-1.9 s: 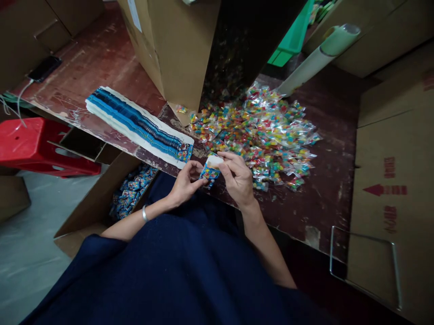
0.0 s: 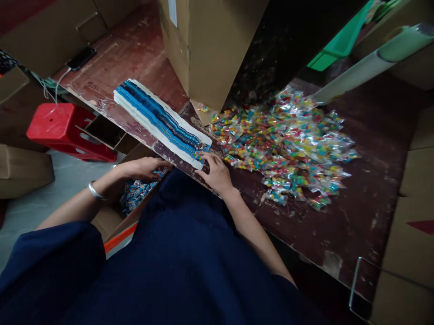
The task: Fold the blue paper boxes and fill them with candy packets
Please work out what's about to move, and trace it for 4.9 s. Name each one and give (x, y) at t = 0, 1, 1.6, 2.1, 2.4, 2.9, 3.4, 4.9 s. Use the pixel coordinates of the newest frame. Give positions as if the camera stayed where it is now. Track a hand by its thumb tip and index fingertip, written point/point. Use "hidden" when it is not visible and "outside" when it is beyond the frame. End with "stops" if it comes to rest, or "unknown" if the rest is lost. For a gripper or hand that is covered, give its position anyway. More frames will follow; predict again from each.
blue paper box: (202, 152) (212, 185) (212, 184) (218, 175) (221, 179) (216, 185) (215, 186) (196, 178)
left hand: (166, 175)/(169, 165) (213, 196)/(223, 184) (213, 192)/(215, 189) (221, 178)/(213, 159) (218, 182)/(220, 161) (218, 186)/(219, 174) (220, 183)/(212, 171) (199, 175)/(195, 163)
right hand: (197, 170)/(198, 159) (209, 184)/(221, 184) (215, 196)/(216, 191) (224, 175)/(227, 168) (224, 176)/(228, 166) (225, 175)/(223, 179) (222, 174)/(225, 177) (230, 164)/(231, 159)

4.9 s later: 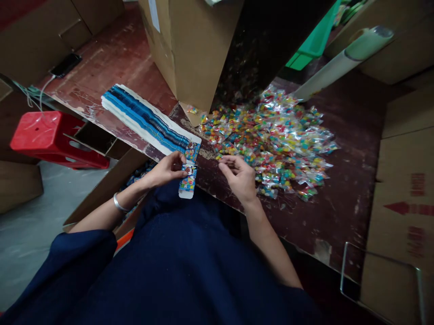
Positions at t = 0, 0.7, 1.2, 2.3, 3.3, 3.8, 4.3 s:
blue paper box: (188, 179) (203, 178) (232, 175) hidden hidden outside (320, 227)
clear candy packet: (216, 158) (222, 171) hidden hidden hidden hidden hidden
left hand: (191, 176)/(186, 165) (198, 186)/(200, 180) (235, 185)/(236, 161) unknown
right hand: (221, 162)/(221, 157) (226, 166)/(228, 166) (245, 174)/(239, 164) unknown

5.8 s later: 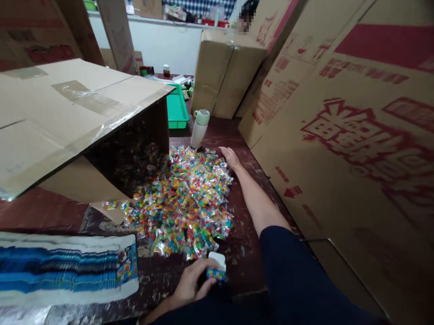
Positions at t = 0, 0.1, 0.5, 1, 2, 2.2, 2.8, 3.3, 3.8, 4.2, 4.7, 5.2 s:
blue paper box: (216, 270) (217, 270) (215, 271) (203, 268) outside outside (167, 319) outside outside outside hidden hidden
pile of colorful candy packets: (184, 203) (184, 202) (182, 197) (177, 201) (173, 223) stops
left hand: (214, 279)/(218, 269) (215, 279)/(218, 269) (214, 277)/(216, 264) (208, 283)/(203, 262) outside outside outside/(161, 303) outside/(147, 302) outside/(156, 298) outside (109, 299)/(111, 288) outside

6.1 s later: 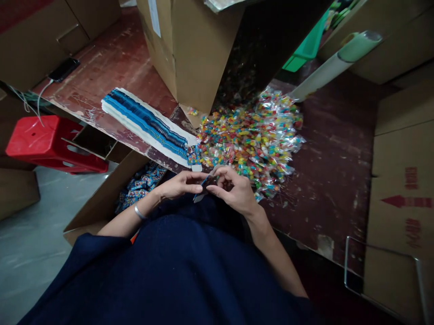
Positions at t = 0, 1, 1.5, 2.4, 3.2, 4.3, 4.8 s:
blue paper box: (205, 184) (214, 186) (211, 184) (204, 205) (224, 192) (215, 189) (210, 189)
clear candy packet: hidden hidden hidden (238, 192) (232, 185) hidden hidden
left hand: (205, 190)/(215, 182) (216, 188)/(214, 176) (213, 186)/(209, 170) (204, 200)/(200, 191) (221, 201)/(220, 191) (218, 192)/(212, 175) (210, 191)/(214, 177)
right hand: (206, 185)/(212, 175) (221, 176)/(220, 177) (216, 174)/(219, 174) (229, 198)/(231, 193) (234, 181)/(235, 182) (220, 177)/(224, 179) (219, 177)/(218, 184)

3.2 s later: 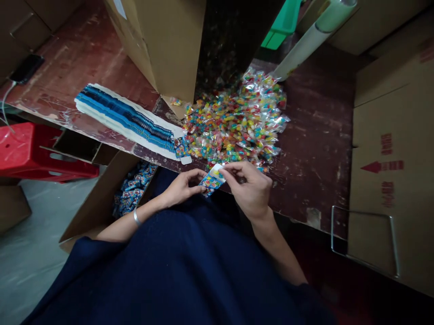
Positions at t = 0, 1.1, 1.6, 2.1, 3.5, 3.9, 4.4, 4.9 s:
blue paper box: (212, 181) (204, 179) (199, 180) hidden hidden hidden hidden hidden
blue paper box: (182, 147) (182, 147) (182, 147) (180, 148) (198, 167) (197, 173) (194, 175) (192, 179)
left hand: (210, 190)/(209, 181) (205, 181)/(199, 165) (199, 182)/(201, 167) unknown
right hand: (220, 168)/(221, 169) (207, 166)/(211, 167) (206, 166)/(205, 174) (184, 162)/(181, 162) (203, 163)/(205, 157) (203, 164)/(204, 166) (196, 163)/(201, 165) (199, 166)/(198, 170)

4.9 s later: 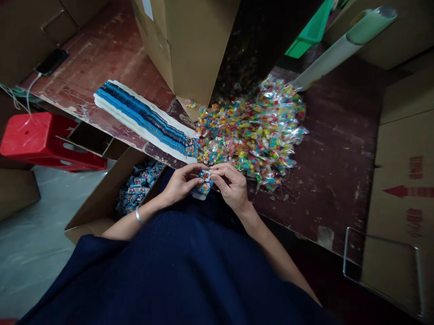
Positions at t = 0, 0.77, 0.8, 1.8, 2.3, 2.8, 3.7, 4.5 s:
blue paper box: (203, 183) (196, 177) (199, 177) (212, 176) (208, 175) (158, 173) hidden hidden
blue paper box: (192, 147) (192, 147) (192, 147) (192, 147) (192, 147) (192, 147) (196, 171) (204, 166)
left hand: (208, 181)/(208, 170) (198, 182)/(198, 175) (200, 182)/(200, 174) (214, 178)/(206, 164) (208, 180)/(206, 161) (167, 179)/(172, 171) (195, 178)/(205, 167) (208, 172)/(204, 168)
right hand: (212, 172)/(211, 175) (224, 148)/(232, 151) (224, 149)/(231, 152) (216, 165)/(218, 162) (210, 164)/(214, 167) (191, 169)/(190, 159) (198, 180)/(199, 160) (212, 170)/(215, 166)

